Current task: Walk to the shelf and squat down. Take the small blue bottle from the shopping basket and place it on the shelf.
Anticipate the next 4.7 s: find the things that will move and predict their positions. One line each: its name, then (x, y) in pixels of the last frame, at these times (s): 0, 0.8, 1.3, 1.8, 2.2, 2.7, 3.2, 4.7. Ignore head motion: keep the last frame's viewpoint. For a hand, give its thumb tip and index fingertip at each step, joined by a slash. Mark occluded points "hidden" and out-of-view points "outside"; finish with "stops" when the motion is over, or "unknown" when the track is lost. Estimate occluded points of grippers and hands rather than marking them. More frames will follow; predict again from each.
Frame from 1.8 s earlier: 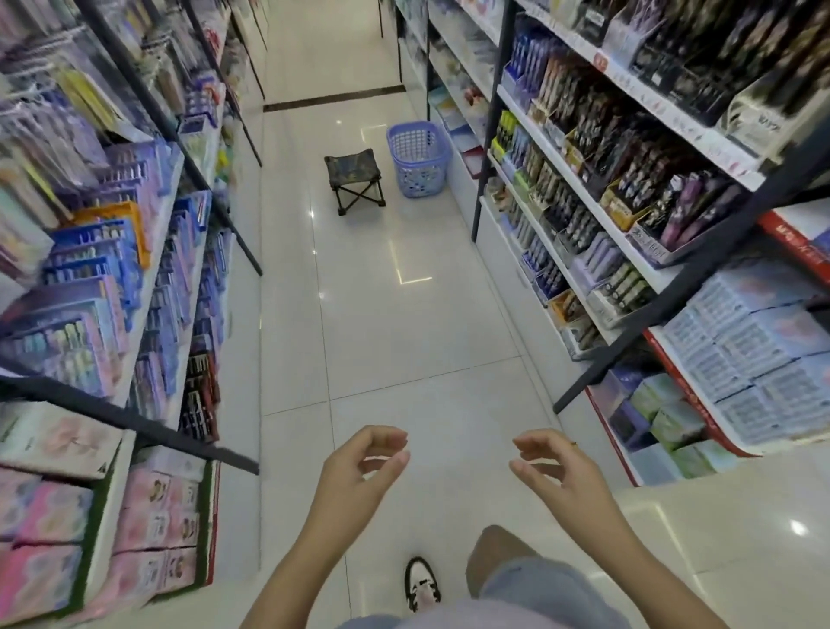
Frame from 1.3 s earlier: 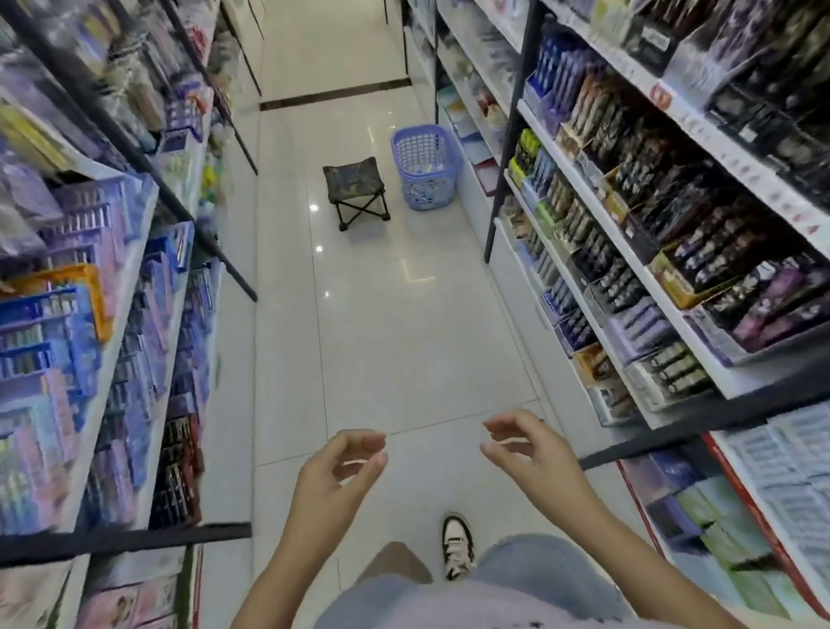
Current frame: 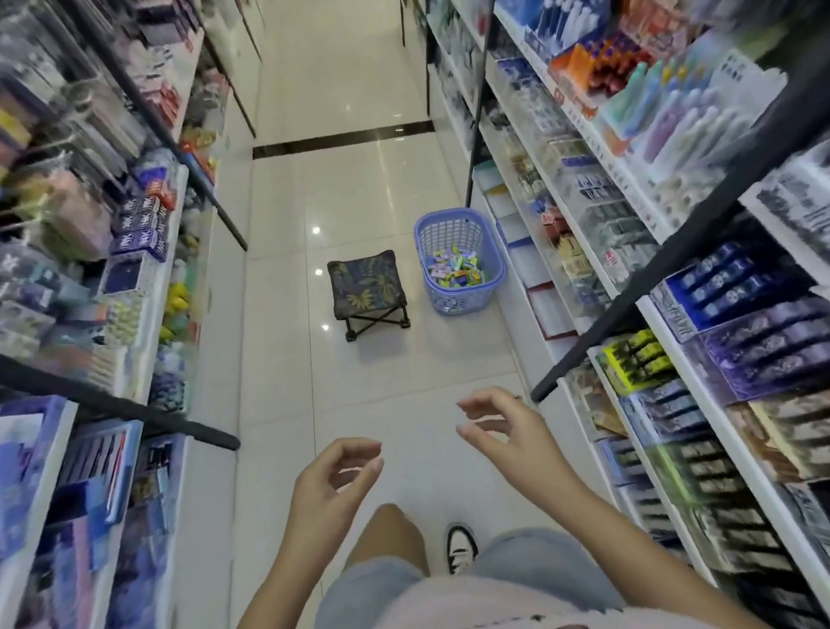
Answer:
left hand: (379, 461)/(382, 454) (388, 185)/(389, 178) (444, 92)/(446, 90) (473, 144)/(476, 145) (467, 222)/(470, 225) (453, 279)/(463, 286) (465, 280)/(472, 284) (475, 293)/(481, 298)
right hand: (460, 427)/(459, 411) (433, 220)/(433, 208) (480, 124)/(483, 115) (486, 172)/(492, 177) (470, 241)/(469, 238) (444, 287)/(445, 293) (454, 291)/(459, 299) (466, 287)/(472, 294)

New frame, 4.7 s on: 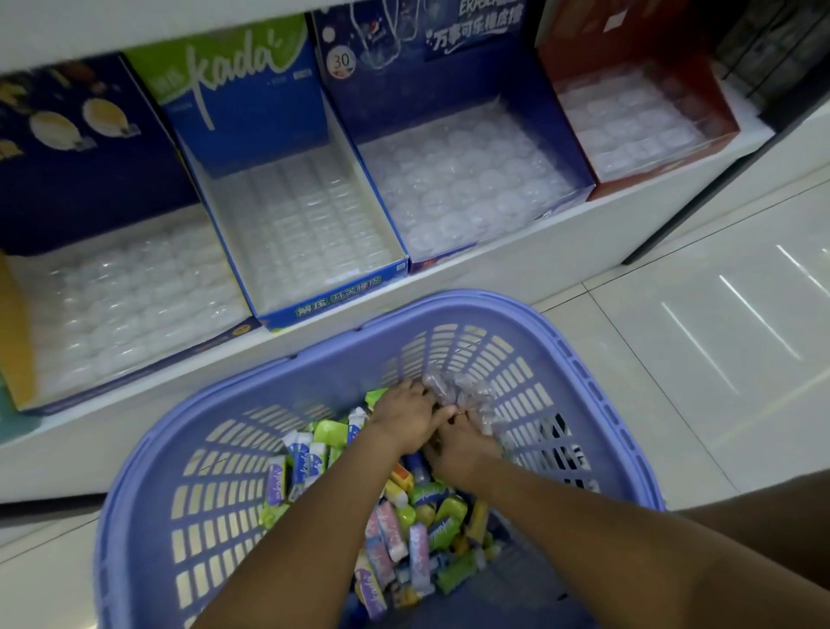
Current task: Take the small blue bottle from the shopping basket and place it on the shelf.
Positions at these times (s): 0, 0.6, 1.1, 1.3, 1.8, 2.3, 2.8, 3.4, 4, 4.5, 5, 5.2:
left hand: (452, 402)/(437, 387) (424, 428)/(409, 427) (320, 487)/(303, 503) (377, 437)/(380, 422) (454, 466)/(454, 437) (411, 485)/(395, 492) (405, 450)/(400, 412) (442, 456)/(433, 443) (423, 465)/(396, 477) (405, 513)/(375, 516) (344, 555)/(380, 506) (366, 548)/(389, 487)
right hand: (423, 436)/(427, 415) (420, 444)/(437, 444) (325, 535)/(332, 510) (310, 625)/(313, 556) (473, 467)/(475, 433) (490, 460)/(488, 456) (466, 503)/(466, 493) (475, 480)/(479, 454) (438, 475)/(453, 473) (417, 565)/(429, 555) (439, 566)/(432, 546) (433, 559)/(431, 546)

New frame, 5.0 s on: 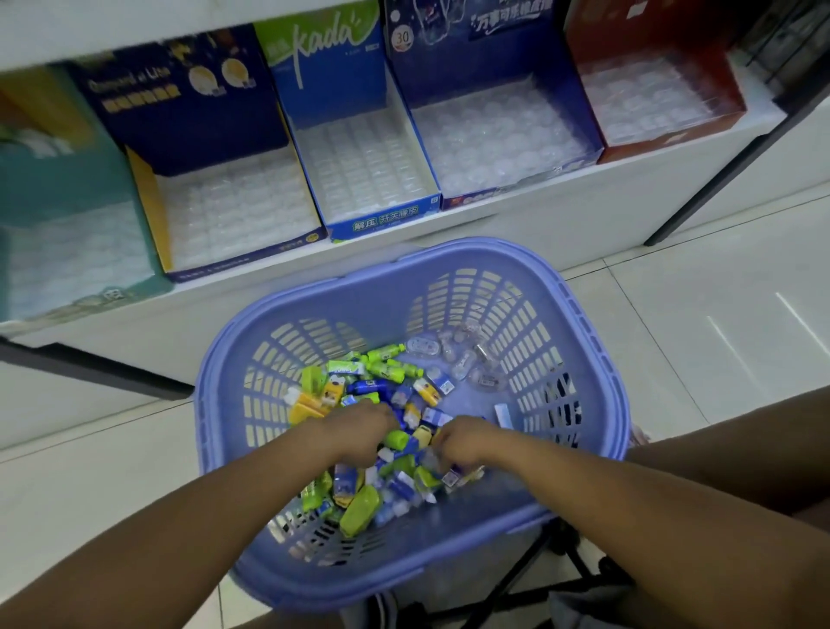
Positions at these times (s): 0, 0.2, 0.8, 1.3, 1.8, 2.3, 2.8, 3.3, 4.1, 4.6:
small blue bottle with clear cap: hidden (432, 480) (465, 372) (418, 224) (265, 118) (268, 138) stops
small blue bottle with clear cap: hidden hidden (426, 372) (337, 295) (223, 253) (206, 253) (187, 239) (282, 146) (269, 153) (273, 155)
left hand: (365, 447)/(398, 419) (384, 444)/(407, 405) (441, 360)/(465, 342) (337, 240)/(346, 252) (202, 226)/(229, 219) (197, 232)/(215, 235) (205, 218)/(179, 198) (292, 246)/(259, 204) (284, 252)/(265, 221) (281, 253)/(269, 225)
right hand: (442, 463)/(438, 453) (438, 455)/(437, 451) (440, 360)/(426, 356) (400, 214)/(381, 210) (263, 105)/(258, 90) (254, 127)/(244, 107) (244, 135)/(238, 104) (288, 133)/(287, 115) (267, 136)/(274, 131) (339, 214)/(318, 185)

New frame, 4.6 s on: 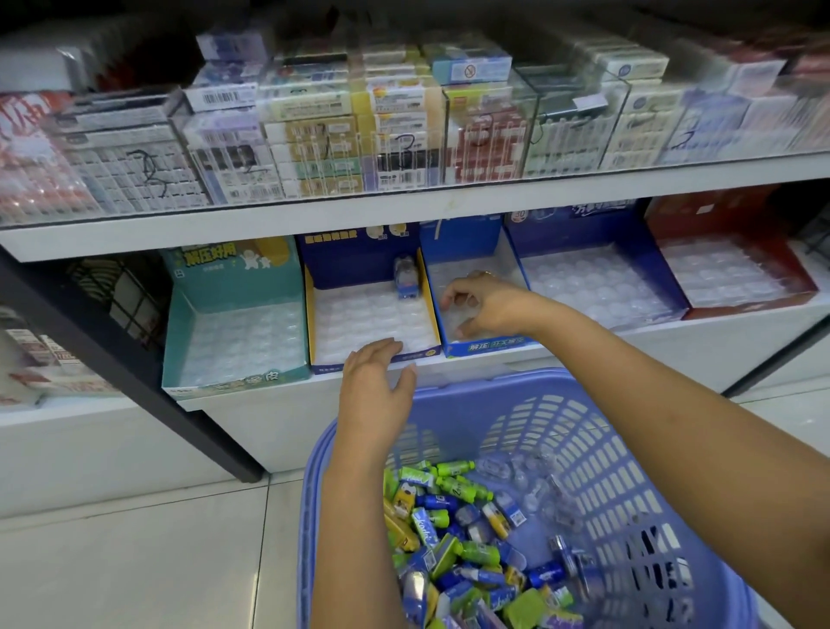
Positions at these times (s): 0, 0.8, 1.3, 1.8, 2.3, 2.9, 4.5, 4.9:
small blue bottle with clear cap: hidden hidden hidden (525, 505) (448, 298) (383, 276) (377, 269) (377, 269)
small blue bottle with clear cap: hidden hidden hidden (487, 470) (385, 342) (355, 348) (380, 285) (380, 285)
left hand: (408, 360)/(399, 336) (483, 550)/(495, 543) (513, 550)/(508, 539) (499, 466)/(497, 471) (374, 333)/(394, 344) (352, 352)/(346, 339) (444, 357)/(454, 375) (526, 564)/(534, 557)
right hand: (455, 334)/(441, 310) (557, 569)/(555, 552) (550, 521)/(550, 517) (529, 500)/(520, 496) (455, 290)/(451, 277) (382, 264)/(381, 256) (457, 345)/(460, 338) (590, 558)/(567, 536)

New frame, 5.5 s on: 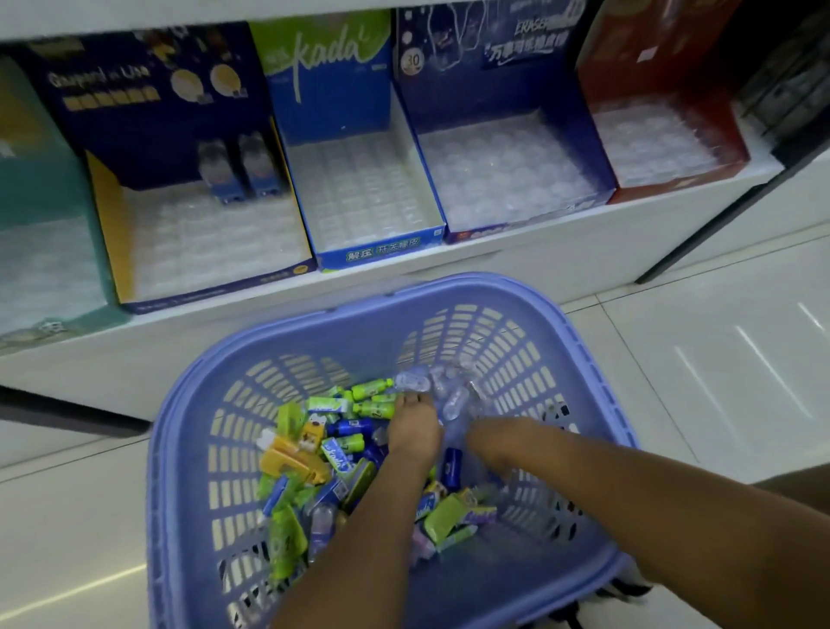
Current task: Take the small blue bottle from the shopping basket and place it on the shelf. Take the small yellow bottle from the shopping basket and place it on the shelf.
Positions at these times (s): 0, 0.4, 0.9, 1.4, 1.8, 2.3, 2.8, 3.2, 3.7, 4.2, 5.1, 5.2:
small blue bottle with clear cap: hidden (465, 384) (393, 271) (268, 174) (265, 186) stops
small blue bottle with clear cap: hidden hidden (358, 345) (176, 259) (200, 252) (205, 236) (230, 189) (233, 193) (226, 201) stops
small yellow bottle with white top: hidden hidden hidden hidden hidden hidden hidden hidden hidden (324, 429) (175, 159) (140, 150)
left hand: (437, 417)/(421, 387) (439, 432)/(427, 419) (377, 343)/(379, 345) (172, 253)/(203, 243) (169, 245)/(216, 247) (215, 235)/(180, 224) (263, 270)/(230, 238) (244, 272)/(237, 247) (295, 419)/(296, 402) (282, 437)/(283, 432) (120, 249)/(117, 263) (110, 258)/(109, 269)
right hand: (492, 468)/(492, 463) (473, 401)/(476, 383) (395, 269)/(387, 243) (267, 170)/(266, 143) (254, 169)/(240, 145) (194, 162)/(203, 145) (223, 178)/(218, 162) (219, 166)/(228, 144) (331, 392)/(318, 369) (326, 441)/(310, 417) (162, 135)/(155, 105) (117, 124)/(118, 107)

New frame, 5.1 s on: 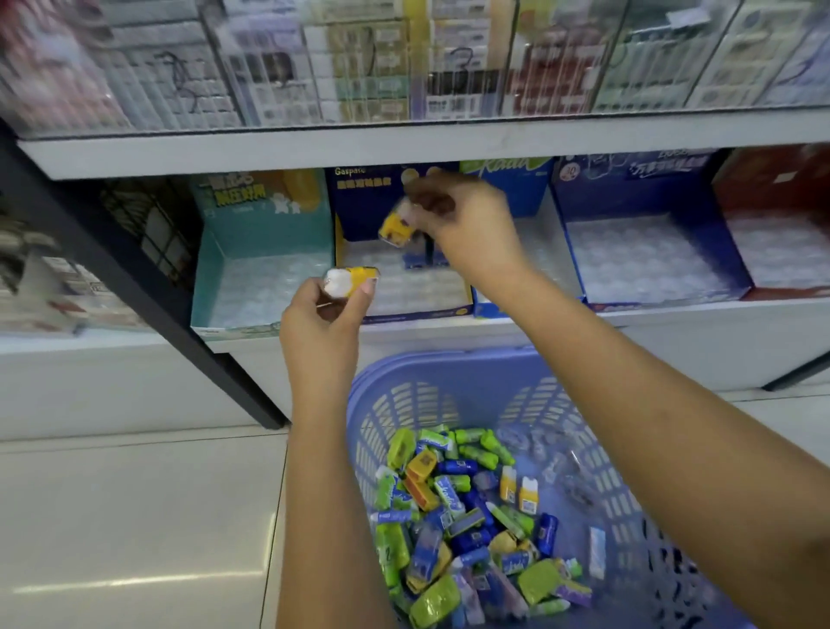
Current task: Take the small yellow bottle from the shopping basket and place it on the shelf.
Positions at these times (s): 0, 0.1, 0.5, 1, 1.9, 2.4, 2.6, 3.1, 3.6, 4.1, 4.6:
small yellow bottle with white top: (399, 224) (371, 216) (355, 232) stops
small yellow bottle with white top: (350, 280) (340, 286) (346, 294) (373, 294) (381, 219) (384, 233) stops
small yellow bottle with white top: (508, 485) (508, 485) (508, 485) (508, 485) (508, 485) (508, 485) (508, 485) (504, 460) (498, 433) (493, 404) (350, 313)
small yellow bottle with white top: (528, 495) (528, 495) (528, 495) (528, 495) (528, 495) (528, 495) (528, 495) (528, 495) (534, 456) (543, 405) (414, 238)
left hand: (367, 278)/(356, 287) (355, 283)/(346, 290) (337, 284)/(345, 293) (362, 288)/(380, 294) (408, 306)/(385, 282) (407, 307)/(386, 283) (399, 287)/(414, 295) (512, 472)/(516, 463) (510, 469)/(506, 463) (497, 397)/(501, 399) (340, 273)/(381, 292)
right hand: (409, 210)/(406, 192) (374, 200)/(373, 190) (353, 218)/(346, 210) (367, 218)/(353, 210) (389, 217)/(379, 199) (390, 212)/(392, 212) (384, 217)/(387, 201) (529, 470)/(521, 459) (528, 481)/(524, 485) (549, 397)/(543, 391) (419, 231)/(419, 207)

